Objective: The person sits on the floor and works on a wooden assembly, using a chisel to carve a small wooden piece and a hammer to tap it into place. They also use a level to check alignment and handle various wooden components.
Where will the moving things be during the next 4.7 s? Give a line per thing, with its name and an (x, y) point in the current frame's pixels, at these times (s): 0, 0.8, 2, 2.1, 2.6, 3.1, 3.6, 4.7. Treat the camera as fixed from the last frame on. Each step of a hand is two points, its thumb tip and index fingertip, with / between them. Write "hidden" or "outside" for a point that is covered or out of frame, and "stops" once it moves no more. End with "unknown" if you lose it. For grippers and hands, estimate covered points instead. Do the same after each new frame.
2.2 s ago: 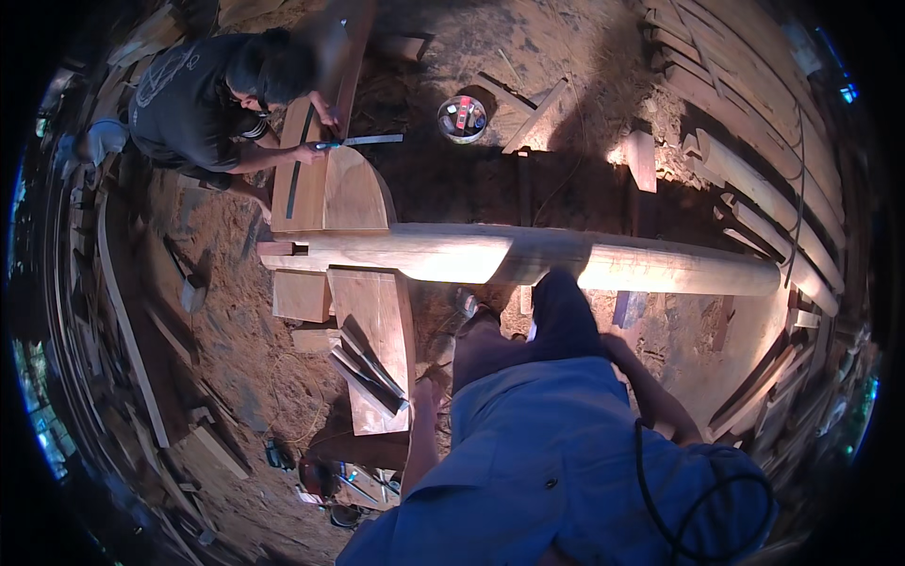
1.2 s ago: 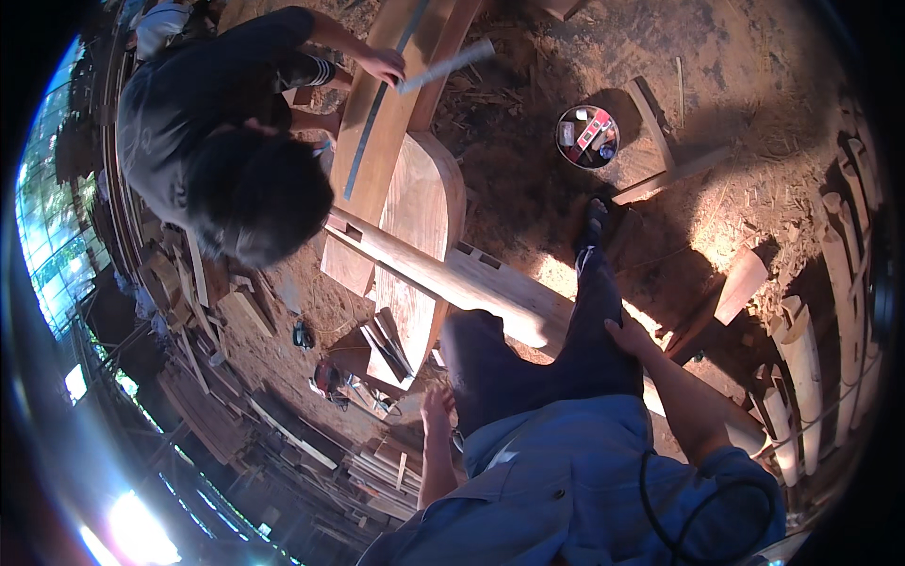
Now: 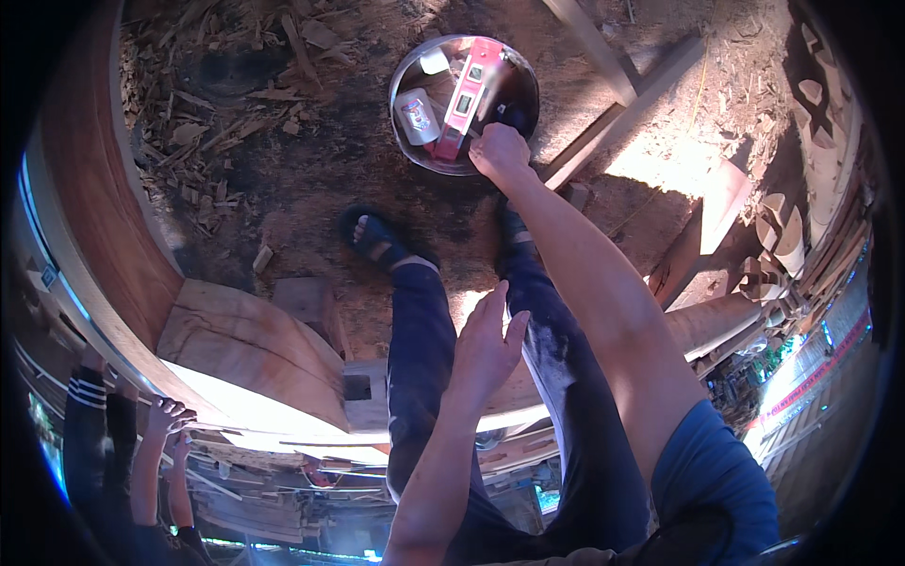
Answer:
thin bamboo marking stick: (475, 136) (514, 157) (197, 253) (203, 235) (222, 218) (208, 224) (207, 223) (205, 211)
left hand: (526, 313)/(501, 283) (515, 295)/(491, 268) (340, 402)/(324, 384) (386, 413)/(363, 394) (424, 449)/(403, 428) (418, 442)/(401, 422) unknown
right hand: (475, 145)/(484, 148) (531, 206)/(531, 203) (187, 262)/(198, 253) (194, 252)/(204, 242) (219, 239)/(217, 240) (202, 240)/(205, 246) (206, 239)/(203, 247) (201, 232)/(205, 225)

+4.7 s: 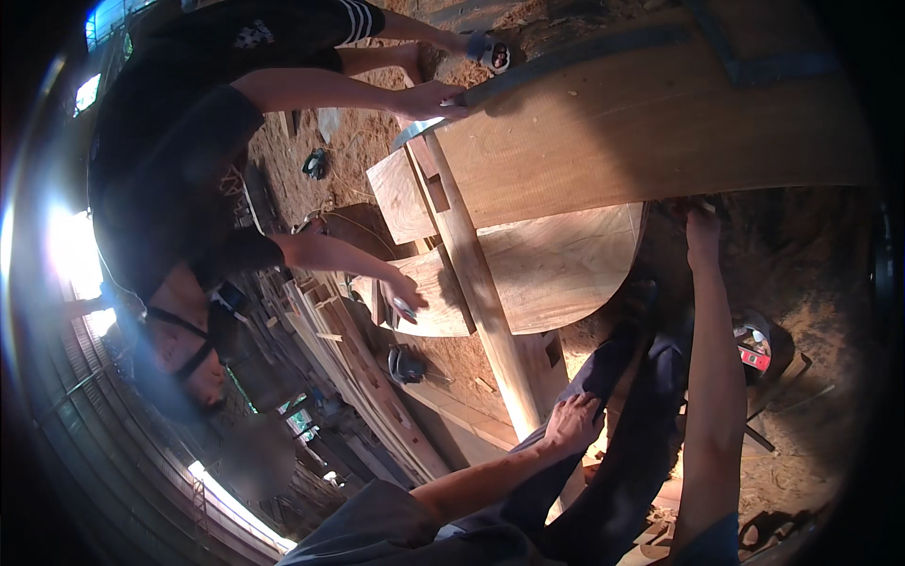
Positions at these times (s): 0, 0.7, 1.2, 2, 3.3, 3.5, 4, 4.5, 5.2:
thin bamboo marking stick: (700, 205) (707, 205) (693, 294) (689, 321) (674, 351) (672, 388) (661, 455) (650, 491) (662, 478)
left hand: (601, 413)/(597, 400) (603, 416)/(597, 406) (548, 391)/(538, 363) (586, 459)/(586, 425) (595, 443)/(591, 430) (600, 440)/(592, 422) (596, 486)/(578, 442) (566, 441)/(550, 431) unknown
right hand: (685, 199)/(681, 191) (686, 197)/(680, 198) (696, 291)/(690, 290) (700, 310)/(690, 309) (670, 343)/(664, 338) (664, 418)/(667, 407) (645, 460)/(660, 445) (631, 493)/(660, 476) (644, 484)/(664, 467)

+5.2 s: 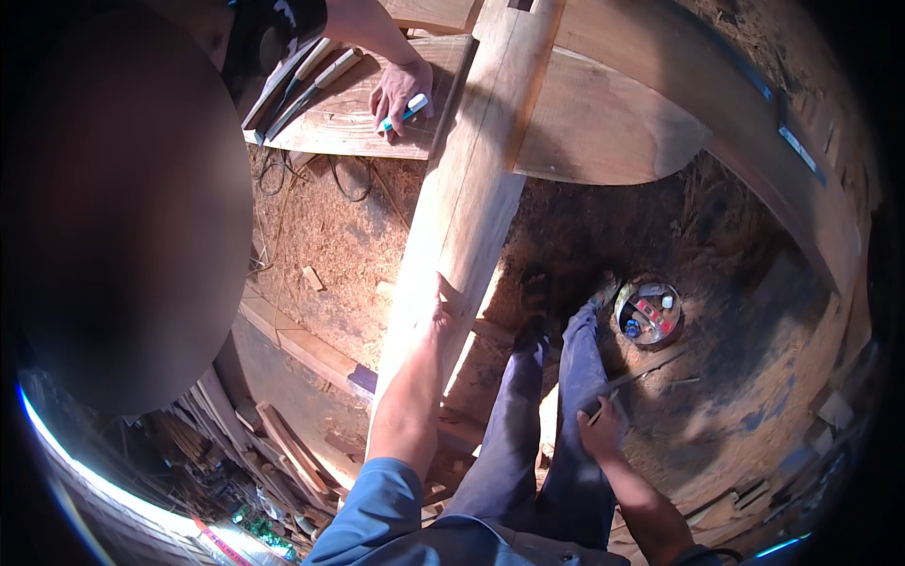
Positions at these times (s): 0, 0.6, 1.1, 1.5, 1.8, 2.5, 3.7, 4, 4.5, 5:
thin bamboo marking stick: (604, 408) (594, 411) (594, 408) (604, 402) (608, 397) (617, 379) (595, 381) stops
right hand: (582, 415)/(602, 397) (574, 416)/(595, 400) (572, 414)/(595, 399) (579, 412)/(600, 396) (585, 407)/(607, 391) (593, 384)/(616, 370) (572, 384)/(596, 374) stops

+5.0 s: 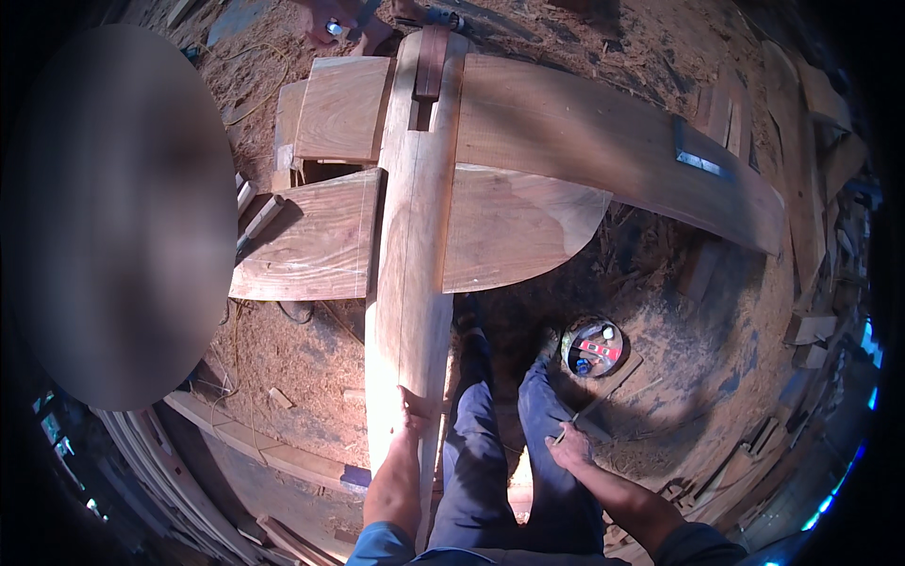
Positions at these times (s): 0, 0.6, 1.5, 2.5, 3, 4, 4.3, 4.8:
thin bamboo marking stick: (567, 429) (569, 426) (569, 426) (572, 429) (576, 402) (559, 433) (547, 425) (559, 419)
right hand: (547, 439)/(564, 423) (549, 439)/(565, 422) (549, 437)/(565, 420) (555, 438)/(570, 421) (563, 412)/(572, 393) (533, 442)/(560, 420) (526, 434)/(551, 412) (543, 424)/(562, 406)

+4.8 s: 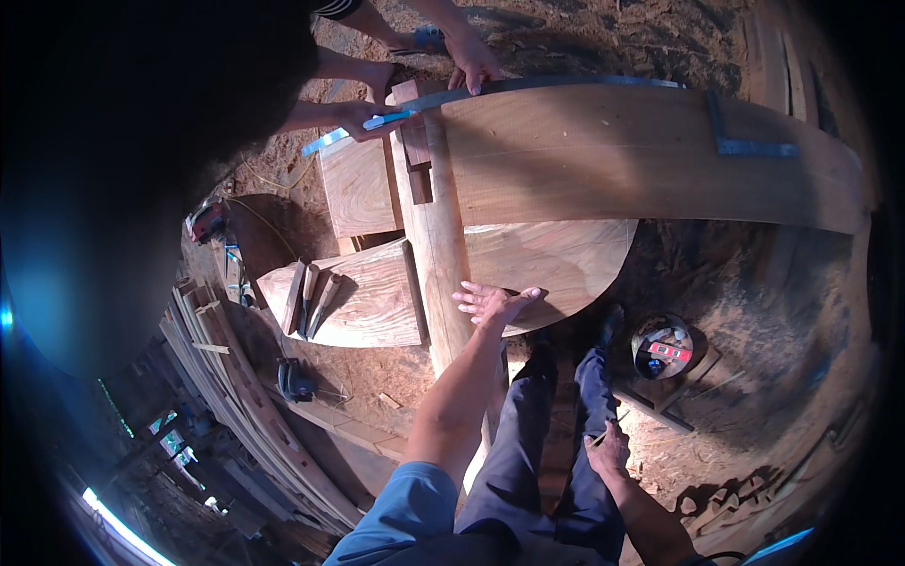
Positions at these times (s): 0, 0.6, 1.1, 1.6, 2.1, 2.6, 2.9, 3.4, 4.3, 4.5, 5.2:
thin bamboo marking stick: (602, 436) (596, 436) (587, 435) (588, 435) (589, 438) (616, 403) (634, 376) (641, 340) (684, 265) (653, 251) (647, 239)
right hand: (585, 440)/(609, 422) (577, 441)/(601, 420) (569, 441)/(593, 421) (571, 440)/(594, 420) (572, 438)/(597, 418) (611, 404)/(615, 395) (643, 370)/(630, 364) (640, 332)/(636, 324) (677, 252)/(671, 246) (646, 240)/(646, 239) (653, 230)/(636, 228)

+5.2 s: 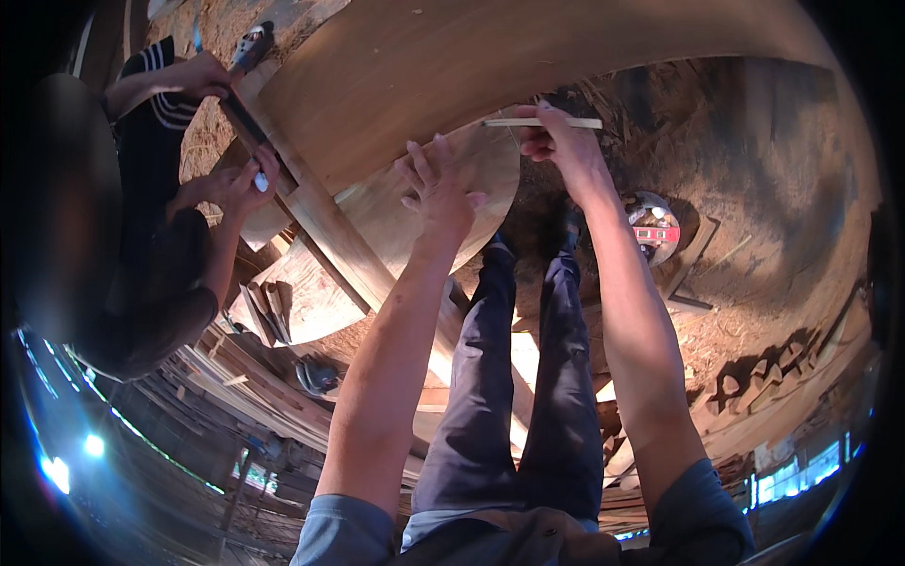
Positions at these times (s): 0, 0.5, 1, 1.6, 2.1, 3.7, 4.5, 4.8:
thin bamboo marking stick: (542, 123) (519, 111) (519, 102) (525, 102) (579, 121) (548, 98) (542, 108) (536, 108)
left hand: (481, 199)/(438, 138) (490, 194)/(447, 134) (493, 193)/(448, 132) (491, 194)/(446, 134) (476, 197)/(424, 140) (502, 163)/(396, 148) (501, 164)/(394, 153) (504, 161)/(397, 147)
right hand: (542, 110)/(523, 115) (511, 102)/(505, 110) (509, 93)/(505, 102) (514, 92)/(512, 99) (572, 111)/(563, 111) (534, 93)/(527, 96) (537, 100)/(525, 107) (534, 101)/(521, 109)

